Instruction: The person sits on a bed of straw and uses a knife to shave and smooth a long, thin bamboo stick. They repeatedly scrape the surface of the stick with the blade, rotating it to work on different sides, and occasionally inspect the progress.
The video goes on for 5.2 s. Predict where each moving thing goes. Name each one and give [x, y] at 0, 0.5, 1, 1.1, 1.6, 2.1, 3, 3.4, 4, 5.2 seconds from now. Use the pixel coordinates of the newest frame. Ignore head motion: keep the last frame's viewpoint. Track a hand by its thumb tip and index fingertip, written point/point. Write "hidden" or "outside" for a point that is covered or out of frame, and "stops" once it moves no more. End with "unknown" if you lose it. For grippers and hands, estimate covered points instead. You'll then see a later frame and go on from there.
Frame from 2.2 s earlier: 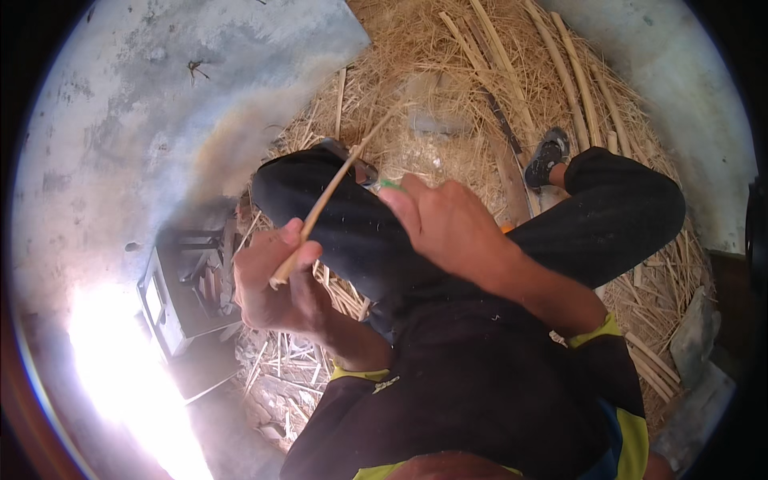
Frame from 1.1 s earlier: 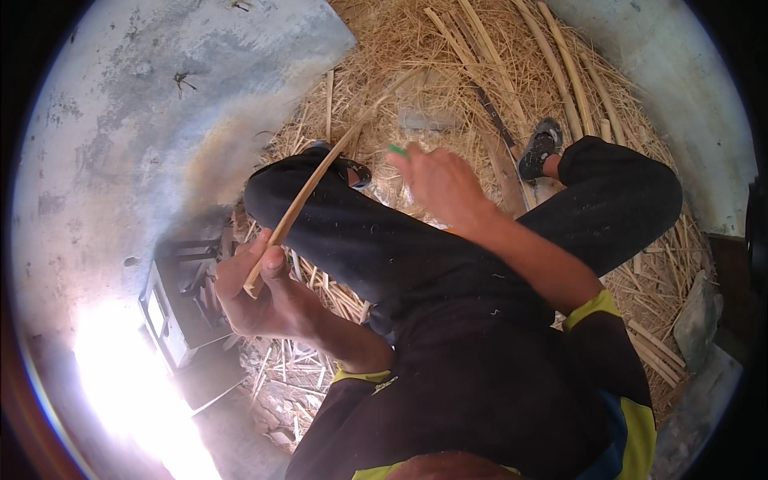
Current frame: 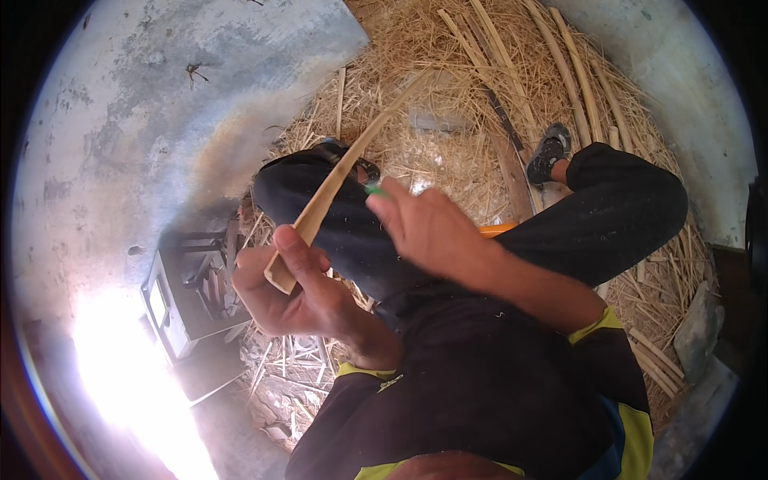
narrow bamboo strip: [337, 175] [362, 155] [344, 179] [345, 180] [333, 181] [315, 197] [302, 209] [303, 212] [307, 209] [330, 184]
green-handled knife: [372, 188] [379, 178] [403, 169] [367, 203] [414, 158] [389, 154] [315, 270] [306, 267] [330, 278] [375, 231]
left hand: [275, 227]/[286, 256] [314, 203]/[313, 223] [252, 299]/[245, 297] [258, 300]/[249, 294] [239, 280]/[245, 276] [249, 303]/[227, 272] [238, 311]/[243, 297] [235, 309]/[254, 313] [242, 297]/[249, 315] [280, 267]/[266, 273]
right hand: [376, 202]/[388, 196] [390, 192]/[404, 188] [404, 181]/[423, 183] [381, 220]/[392, 212] [406, 169]/[421, 168] [390, 165]/[403, 169] [332, 291]/[354, 277] [323, 292]/[348, 281] [334, 309]/[362, 288] [383, 259]/[396, 245]

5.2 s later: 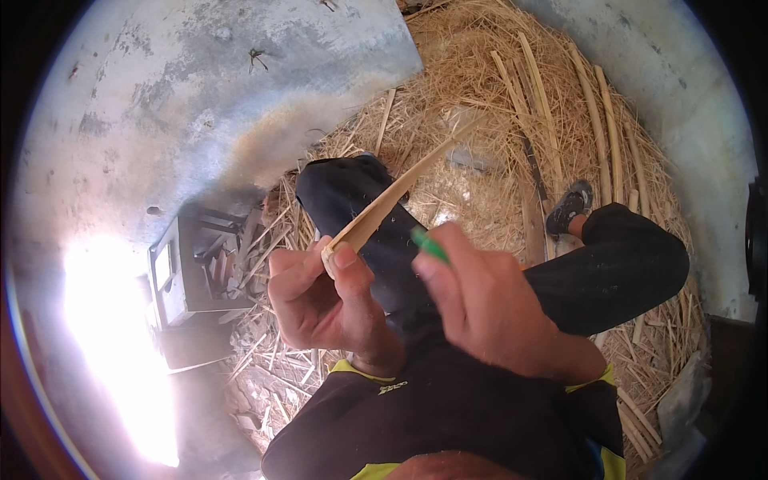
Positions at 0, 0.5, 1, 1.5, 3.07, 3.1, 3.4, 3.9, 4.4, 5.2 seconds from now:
narrow bamboo strip: [397, 190] [398, 197] [394, 197] [413, 188] [402, 178] [398, 178] [384, 186] [379, 180] [371, 184] [372, 178]
green-handled knife: [420, 239] [401, 261] [389, 240] [430, 223] [418, 204] [416, 203] [412, 201] [407, 198] [400, 187] [381, 205]
left hand: [338, 248]/[321, 251] [344, 248]/[329, 244] [335, 254]/[320, 248] [356, 250]/[340, 236] [298, 269]/[294, 254] [293, 266]/[287, 252] [285, 260]/[290, 252] [282, 254]/[282, 242] [277, 255]/[283, 243] [267, 247]/[266, 238]
right hand: [423, 263]/[434, 255] [415, 281]/[433, 271] [408, 255]/[428, 245] [446, 239]/[449, 238] [426, 220]/[438, 231] [428, 218]/[440, 229] [423, 215]/[436, 227] [415, 213]/[427, 221] [407, 198]/[426, 211] [444, 177]/[459, 194]

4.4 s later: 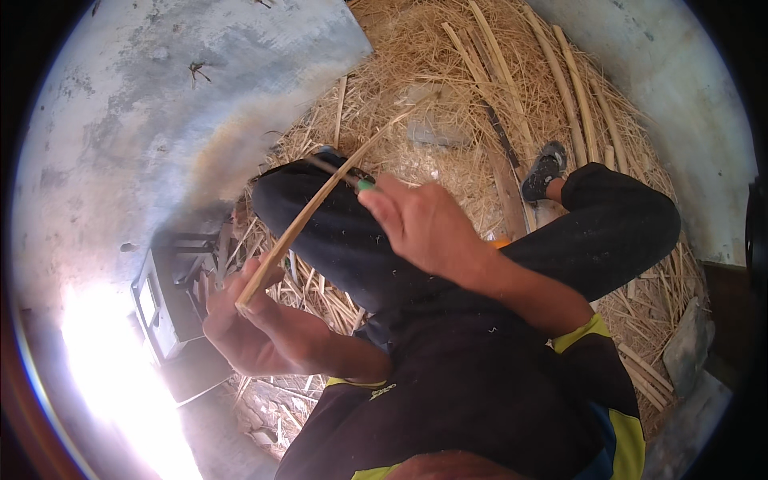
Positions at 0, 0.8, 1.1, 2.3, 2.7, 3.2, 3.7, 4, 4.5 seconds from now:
narrow bamboo strip: [320, 196] [322, 186] [315, 197] [309, 198] [286, 73] [325, 21] outside outside outside
green-handled knife: [361, 184] [343, 209] [335, 220] [367, 174] [414, 129] [471, 201] stops
machete with wooden handle: [504, 140] [504, 140] [504, 140] [504, 140] [504, 140] [507, 139] [502, 149] [513, 124] outside
left hand: [233, 298]/[238, 280] [223, 287]/[223, 274] [234, 288]/[235, 275] [229, 274]/[241, 257] [169, 71]/[162, 61] outside outside outside unknown
right hand: [367, 198]/[392, 206] [407, 164]/[427, 179] [350, 224]/[371, 227] [378, 172]/[398, 185] [418, 131]/[429, 147] [505, 164]/[524, 159] [513, 176]/[521, 173] [523, 147]/[524, 152] outside

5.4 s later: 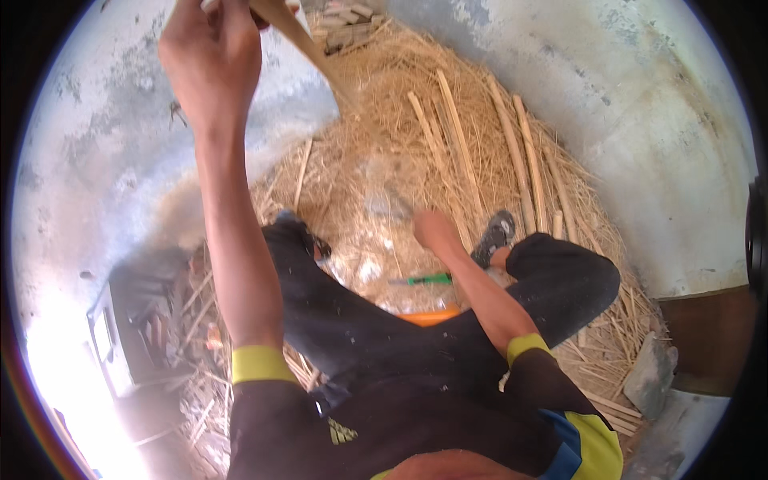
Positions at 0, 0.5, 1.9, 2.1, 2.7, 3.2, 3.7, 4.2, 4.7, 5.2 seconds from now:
narrow bamboo strip: [312, 52] [313, 78] [336, 85] [354, 80] [338, 90] [348, 99] [198, 130] [298, 204] [297, 195] [297, 195]
machete with wooden handle: [402, 205] [415, 99] [393, 112] [407, 143] [386, 121] [400, 194] [420, 234] [437, 226] [444, 232] [444, 232]
left hand: outside outside outside outside outside outside [57, 187]/[63, 198] [218, 316]/[223, 311] [280, 344]/[285, 344] [283, 361]/[289, 362]
right hand: [415, 219]/[419, 225] [413, 157]/[402, 158] [393, 175]/[390, 168] [421, 182]/[422, 184] [396, 173]/[393, 179] [410, 223]/[410, 228] [420, 247]/[420, 256] [444, 245]/[447, 249] [468, 218]/[472, 218] [470, 226]/[481, 224]

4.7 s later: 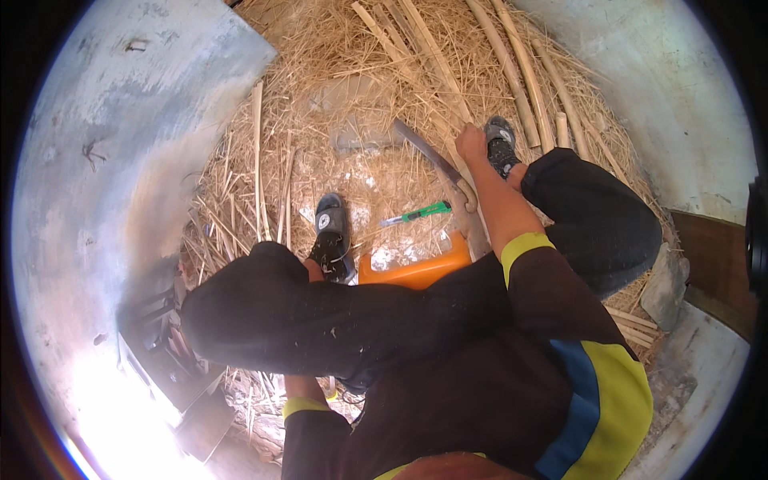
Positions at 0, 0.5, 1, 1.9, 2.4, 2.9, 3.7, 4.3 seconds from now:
green-handled knife: [419, 214] [419, 214] [419, 214] [419, 214] [419, 214] [419, 214] [419, 214] [407, 197]
wide bamboo strip: [440, 66] [440, 66] [448, 46] [484, 25] outside [110, 113] [202, 117] [154, 113]
left hand: [291, 317]/[297, 313] [300, 333]/[305, 330] [303, 318]/[309, 316] [299, 306]/[307, 304] [196, 277]/[192, 273] unknown
right hand: [461, 133]/[465, 131] [464, 139]/[477, 134] [464, 134]/[473, 132] [506, 67]/[513, 64] [573, 23]/[575, 20] [335, 127]/[356, 150] [427, 206]/[428, 198] [423, 205]/[427, 199]

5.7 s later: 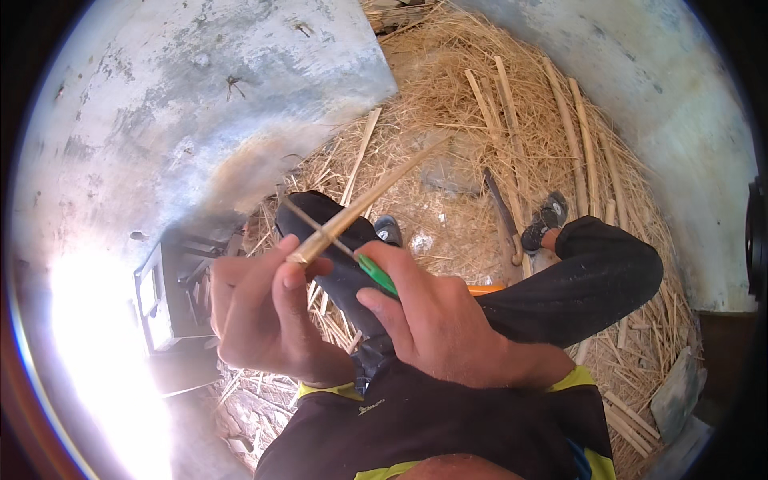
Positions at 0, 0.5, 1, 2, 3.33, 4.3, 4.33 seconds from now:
green-handled knife: [366, 264] [380, 295] [473, 232] [373, 254] [399, 199] [408, 192] [414, 191]
wide bamboo strip: [370, 197] [386, 218] [366, 213] [378, 215] [362, 205] [358, 201] [362, 199]
left hand: [295, 257]/[287, 240] [316, 274]/[305, 265] [271, 254]/[279, 248] [293, 262]/[314, 276] [255, 273]/[270, 265] [248, 276]/[254, 263] [248, 275]/[256, 261]
right hand: [366, 308]/[370, 257] [390, 304]/[399, 274] [467, 236]/[475, 233] [389, 272]/[406, 262] [402, 220]/[418, 215] [407, 209]/[419, 201] [415, 207]/[427, 200]

